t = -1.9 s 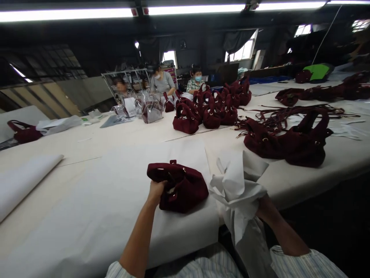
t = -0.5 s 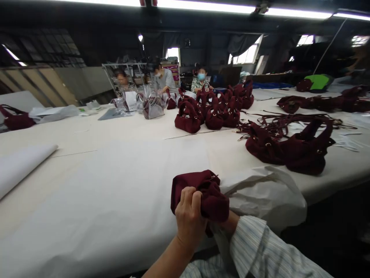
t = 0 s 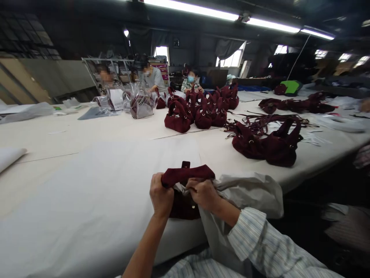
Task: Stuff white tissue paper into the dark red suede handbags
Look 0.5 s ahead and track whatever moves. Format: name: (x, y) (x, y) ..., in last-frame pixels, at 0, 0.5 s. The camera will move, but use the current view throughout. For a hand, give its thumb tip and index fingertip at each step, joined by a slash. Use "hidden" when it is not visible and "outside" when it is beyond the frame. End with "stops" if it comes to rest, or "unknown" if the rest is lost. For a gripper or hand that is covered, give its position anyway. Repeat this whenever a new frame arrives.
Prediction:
white tissue paper sheet: (240, 202) (256, 159)
right hand: (192, 181)/(194, 182) (285, 146)/(278, 141)

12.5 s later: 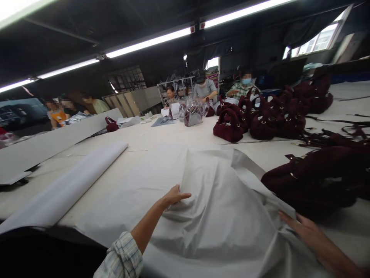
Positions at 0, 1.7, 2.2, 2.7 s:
dark red suede handbag: (312, 184) (323, 188) (259, 217) (231, 239)
white tissue paper sheet: (223, 212) hidden hidden (323, 191)
left hand: (191, 194)/(185, 190) (330, 182)/(320, 162) (246, 179)/(244, 179) (215, 210)/(212, 196)

